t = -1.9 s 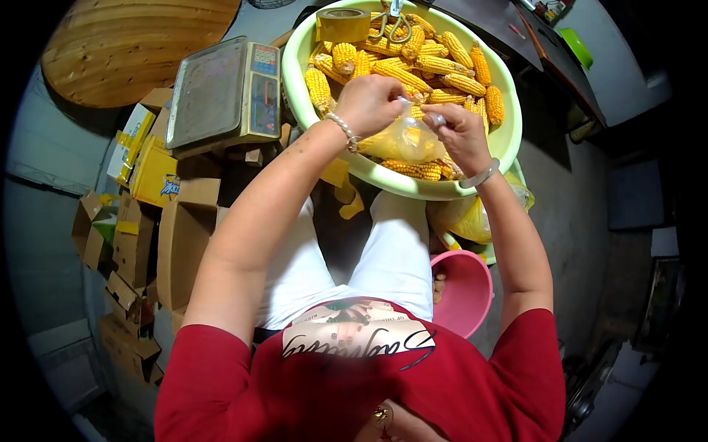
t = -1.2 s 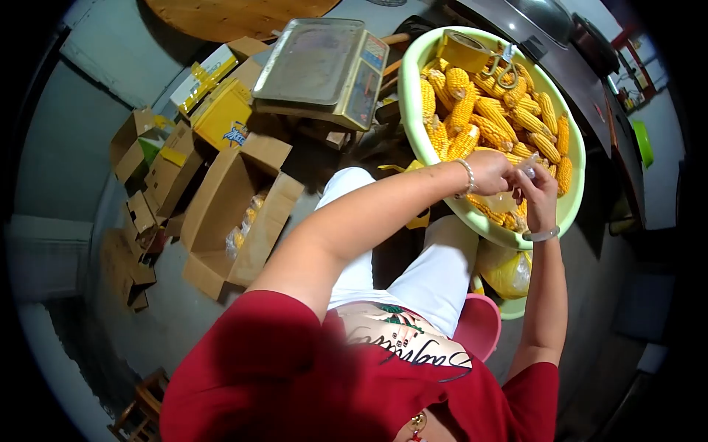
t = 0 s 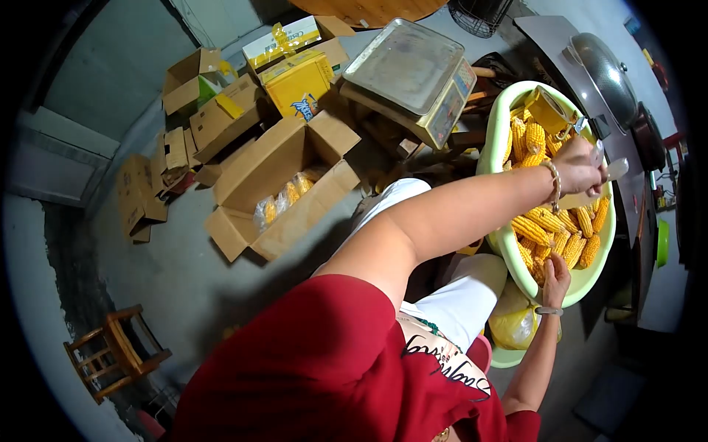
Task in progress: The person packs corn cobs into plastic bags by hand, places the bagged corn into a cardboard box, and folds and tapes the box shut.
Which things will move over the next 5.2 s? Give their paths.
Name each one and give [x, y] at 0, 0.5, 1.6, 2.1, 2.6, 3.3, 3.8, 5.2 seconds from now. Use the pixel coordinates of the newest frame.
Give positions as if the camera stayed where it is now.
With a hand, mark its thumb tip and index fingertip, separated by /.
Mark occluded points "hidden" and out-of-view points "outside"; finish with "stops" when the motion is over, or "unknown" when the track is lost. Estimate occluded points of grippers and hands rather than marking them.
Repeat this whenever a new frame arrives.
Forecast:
clear plastic bag of corn cobs: [576, 197] [442, 110] [295, 186] [304, 179] stops
left hand: [600, 181]/[601, 181] [490, 68]/[493, 69] [284, 169]/[282, 171] [295, 166]/[295, 168] [300, 185]/[297, 184] [291, 193]/[294, 193] [301, 193]/[301, 181] [301, 205]/[288, 195]

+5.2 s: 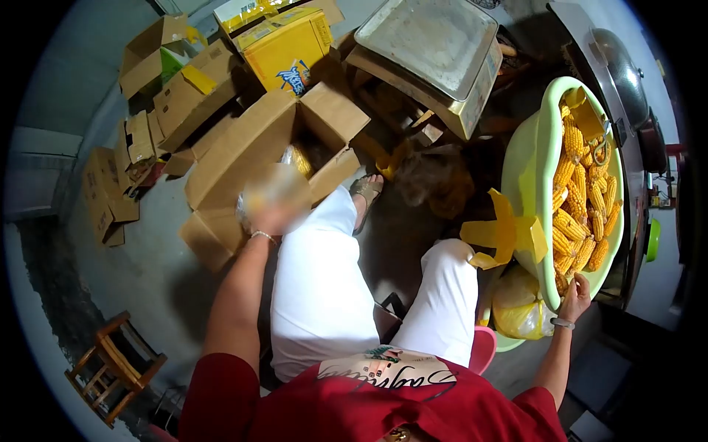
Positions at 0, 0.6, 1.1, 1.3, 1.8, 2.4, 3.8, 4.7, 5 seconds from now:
left hand: [297, 204]/[279, 190] [295, 208]/[281, 203] [292, 217]/[288, 215] [287, 215]/[286, 214] [222, 236]/[204, 226] [202, 252]/[205, 248] [224, 220]/[219, 209] [227, 219]/[228, 229] [227, 216]/[230, 224]
right hand: [574, 282]/[576, 275] [573, 282]/[575, 275] [572, 281]/[574, 275] [576, 282]/[579, 275] [410, 171]/[396, 152] [358, 114]/[373, 108] [308, 157]/[299, 136] [337, 152]/[325, 130] [336, 145]/[323, 127]

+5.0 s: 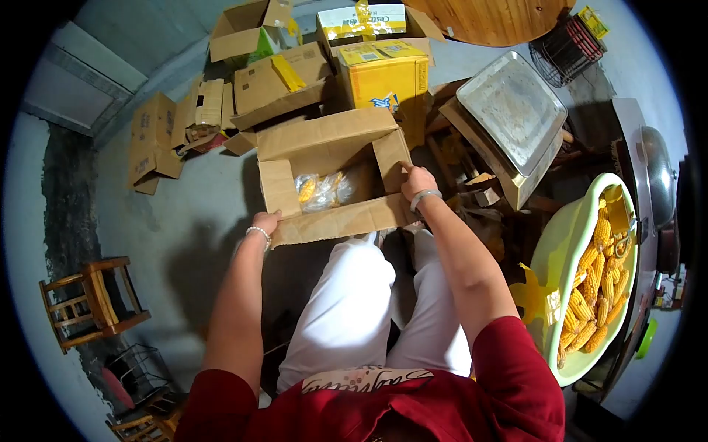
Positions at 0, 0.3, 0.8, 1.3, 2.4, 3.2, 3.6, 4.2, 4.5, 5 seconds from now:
long brown cardboard box: [335, 177] [336, 169] [334, 168] [334, 168] [340, 174] [340, 176] [338, 172] [338, 183] [326, 199] [325, 193]
left hand: [280, 210]/[279, 218] [278, 210]/[281, 213] [264, 204]/[278, 210] [304, 221]/[305, 205] [303, 154]/[308, 142] [322, 192]/[314, 174] [287, 177]/[276, 165] [276, 192]/[269, 189] [263, 212]/[255, 208] [263, 213]/[247, 205]
right hand: [409, 181]/[402, 161] [441, 175]/[436, 172] [403, 197]/[392, 175] [391, 206]/[381, 184] [383, 210]/[371, 191] [394, 178]/[394, 158] [397, 169]/[395, 156] [402, 170]/[405, 154] [389, 180]/[390, 165] [388, 166]/[398, 161]

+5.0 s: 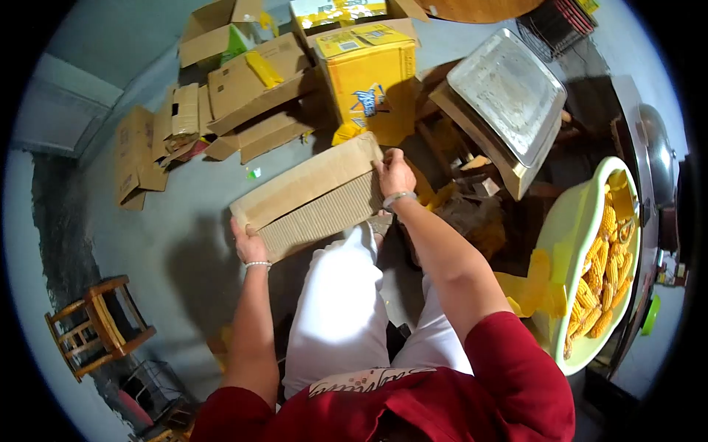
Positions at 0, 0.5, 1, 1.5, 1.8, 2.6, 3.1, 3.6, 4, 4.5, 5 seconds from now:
long brown cardboard box: [312, 198] [319, 198] [325, 196] [330, 198] [330, 197] [333, 191] stops
strip of yellow packing tape: [433, 193] [433, 193] [433, 193] [433, 193] [433, 193] [433, 193] [433, 193] [430, 195] [416, 198] [424, 192] [422, 194]
whitish translucent tape scrap: hidden hidden hidden hidden hidden hidden hidden hidden [446, 202] [419, 219] [415, 218]
left hand: [250, 225]/[232, 217] [286, 221]/[277, 199] [302, 219]/[299, 200] [304, 215]/[304, 198] [305, 215]/[303, 199] [312, 186]/[311, 182] [310, 184]/[310, 179] [311, 183]/[313, 179] [313, 186]/[313, 182] [354, 175]/[352, 163] [429, 189]/[422, 183]
right hand: [377, 162]/[387, 156] [384, 161]/[384, 156] [395, 164]/[395, 158] [530, 238]/[529, 224] [559, 298]/[561, 286] [425, 221]/[422, 215] [434, 225]/[431, 220] [431, 221]/[424, 217] [417, 214]/[414, 208] [433, 197]/[429, 195] [437, 190]/[433, 182]

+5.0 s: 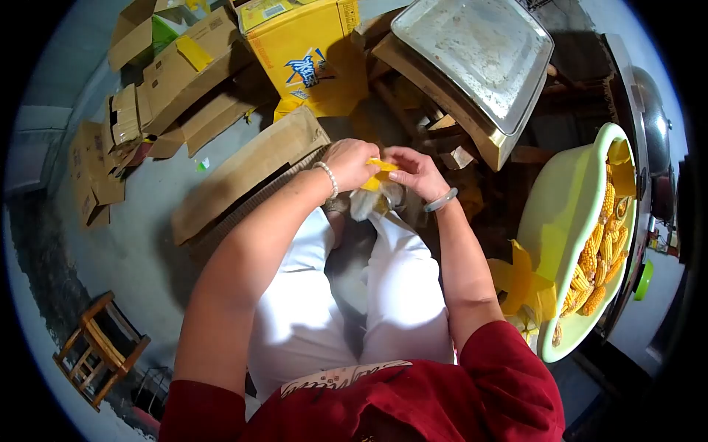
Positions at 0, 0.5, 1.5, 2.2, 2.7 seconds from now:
strip of yellow packing tape: [376, 172] [364, 157] [349, 147] [355, 167] [350, 170]
whitish translucent tape scrap: [370, 201] [371, 189] [393, 159] [392, 140] [392, 140]
left hand: [381, 168]/[372, 161] [372, 149]/[372, 149] [336, 126]/[348, 123] [321, 147]/[316, 147] [303, 148]/[300, 151]
right hand: [392, 169]/[387, 158] [376, 171]/[379, 158] [402, 149]/[404, 120] [419, 170]/[417, 157] [412, 171]/[409, 164]

